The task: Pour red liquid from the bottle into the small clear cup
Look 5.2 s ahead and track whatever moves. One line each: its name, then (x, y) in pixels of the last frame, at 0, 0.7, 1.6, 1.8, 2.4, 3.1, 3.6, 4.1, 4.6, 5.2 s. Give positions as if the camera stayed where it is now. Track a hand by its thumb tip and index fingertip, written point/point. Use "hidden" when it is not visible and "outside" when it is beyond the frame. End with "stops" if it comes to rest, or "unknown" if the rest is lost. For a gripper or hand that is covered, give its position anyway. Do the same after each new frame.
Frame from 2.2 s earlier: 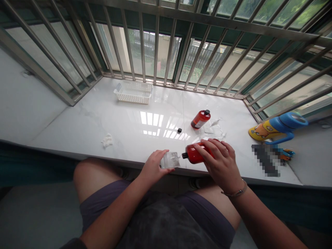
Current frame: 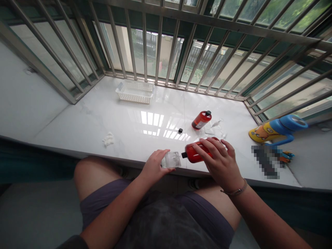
red bottle: (199, 151) (198, 152) (189, 155) (192, 154) (201, 151) (199, 148) stops
small clear container: (171, 160) (171, 160) (170, 160) (171, 158) (169, 149) stops
white pump top with tube: hidden hidden hidden hidden (225, 134) (225, 134) (226, 137) (214, 138) (191, 141) (178, 140)
left hand: (173, 169)/(171, 151) (173, 169)/(171, 151) (173, 168)/(170, 152) (173, 166)/(170, 150) (169, 155)/(164, 139) (109, 144)/(108, 144) (87, 168)/(85, 163) (95, 162)/(77, 163) (96, 159)/(79, 160) (96, 159)/(79, 160)
right hand: (206, 154)/(193, 145) (205, 155)/(192, 147) (195, 159)/(190, 146) (193, 159)/(196, 145) (190, 156)/(204, 146) (222, 148)/(222, 145) (226, 132)/(230, 133) unknown

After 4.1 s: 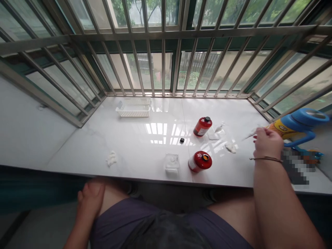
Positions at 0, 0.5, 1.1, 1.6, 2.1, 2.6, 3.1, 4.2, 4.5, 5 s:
white pump top with tube: (216, 147) (184, 160) (175, 156) (173, 160) (172, 160) (173, 160) (173, 160) (171, 159) stops

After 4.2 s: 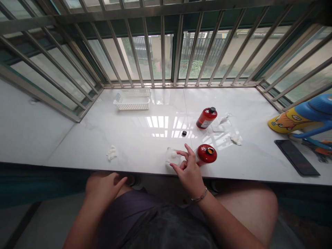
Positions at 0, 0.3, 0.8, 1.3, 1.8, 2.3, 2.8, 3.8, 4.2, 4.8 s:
red bottle: (206, 154) (206, 154) (206, 154) (206, 154) (206, 154) (206, 154) (206, 154) (165, 168) (169, 158) (169, 157)
small clear container: (173, 158) (173, 158) (169, 158) (169, 159) (168, 160) (141, 147) (134, 143) stops
black bottle cap: (184, 133) (184, 133) (184, 133) (184, 133) (184, 133) (184, 133) (184, 133) (184, 133) (185, 133) (171, 152)
white pump top with tube: (173, 154) (172, 155) (172, 154) (171, 155) (170, 156) (139, 144) (132, 140) stops
right hand: (174, 163)/(186, 146) (173, 163)/(183, 145) (172, 157)/(180, 145) (171, 156)/(178, 150) (170, 155)/(178, 152) (187, 175)/(190, 171) (204, 177)/(210, 175) (187, 141)/(186, 136) (183, 134)/(183, 135) (177, 157)/(173, 152)

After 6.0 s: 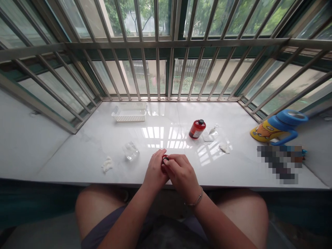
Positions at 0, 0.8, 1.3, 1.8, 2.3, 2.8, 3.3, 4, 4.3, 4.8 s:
red bottle: (165, 163) (166, 165) (167, 165) (167, 165) (168, 164) (168, 164) (171, 162) (198, 143) stops
small clear container: (131, 152) (131, 152) (131, 152) (131, 152) (131, 152) (131, 152) (131, 152) (131, 152) (131, 151) (130, 164)
black bottle cap: (165, 158) (166, 161) (166, 161) (166, 161) (166, 160) (166, 160) (173, 156) (203, 136) stops
white pump top with tube: (129, 149) (129, 149) (129, 149) (129, 149) (129, 149) (129, 149) (129, 149) (129, 149) (129, 147) (128, 161)
left hand: (165, 163)/(167, 151) (171, 168)/(167, 152) (173, 168)/(167, 152) (171, 167)/(166, 153) (169, 165)/(166, 153) (170, 167)/(167, 153) (172, 174)/(161, 152) (133, 157)/(124, 146) (134, 152)/(126, 143) (133, 167)/(122, 155)
right hand: (167, 165)/(163, 165) (169, 171)/(166, 169) (170, 172)/(170, 162) (169, 167)/(170, 156) (166, 164)/(171, 159) (168, 165)/(169, 156) (173, 160)/(176, 153) (204, 140)/(208, 135) (220, 148)/(221, 146) (223, 152)/(221, 151)

